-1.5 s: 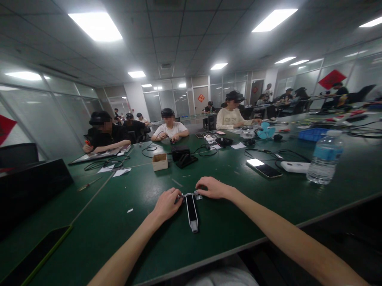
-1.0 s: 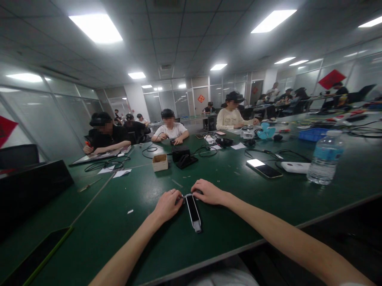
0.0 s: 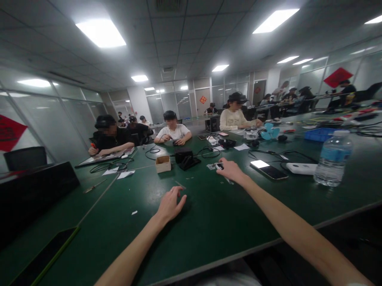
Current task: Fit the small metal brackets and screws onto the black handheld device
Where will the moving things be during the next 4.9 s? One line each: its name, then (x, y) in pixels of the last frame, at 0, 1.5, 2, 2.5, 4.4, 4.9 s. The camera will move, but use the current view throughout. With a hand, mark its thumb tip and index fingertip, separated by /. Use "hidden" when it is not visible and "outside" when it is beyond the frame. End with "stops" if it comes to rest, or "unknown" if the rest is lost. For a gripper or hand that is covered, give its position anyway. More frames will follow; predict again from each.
bunch of small metal brackets: (211, 167) (230, 166) hidden hidden (230, 166) (230, 166)
left hand: (185, 195)/(184, 190) (186, 203)/(186, 199) (187, 202)/(187, 198) (186, 203)/(186, 199) stops
right hand: (218, 170)/(220, 163) (231, 165)/(230, 165) unknown

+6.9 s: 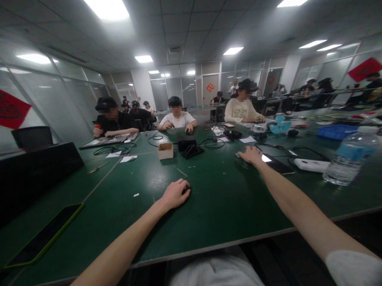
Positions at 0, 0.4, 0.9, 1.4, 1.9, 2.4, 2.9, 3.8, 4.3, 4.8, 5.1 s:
black handheld device with white frame: hidden hidden (250, 165) (250, 160) (247, 158) (248, 157) (248, 155) (240, 159) (235, 161) (202, 195) (202, 195)
right hand: (239, 151)/(246, 148) (239, 151)/(246, 149) (244, 150)/(246, 146) (246, 158)/(251, 157) (243, 157)/(247, 155) (244, 157)/(248, 156) (245, 155)/(247, 151) unknown

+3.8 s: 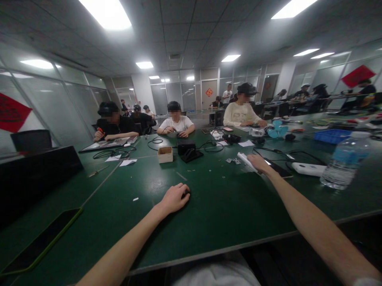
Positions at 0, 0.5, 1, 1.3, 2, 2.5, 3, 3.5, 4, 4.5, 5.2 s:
black handheld device with white frame: (239, 163) (235, 165) (202, 199) (202, 199) (196, 204) stops
small flat metal bracket: hidden hidden (189, 188) (190, 187) (193, 188) (195, 196) (195, 192) stops
left hand: (189, 195)/(189, 193) (189, 195)/(189, 193) (189, 190)/(187, 193) (188, 188)/(187, 192) (188, 191)/(188, 193) (189, 198)/(189, 202) (189, 195)/(188, 201) (188, 189)/(189, 191) stops

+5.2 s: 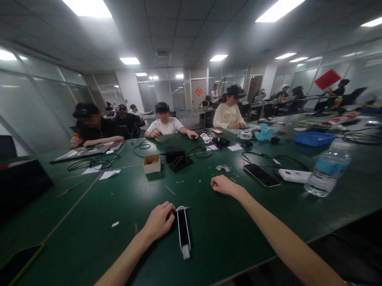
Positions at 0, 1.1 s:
right hand: (215, 188)/(212, 188) (190, 212)/(190, 211)

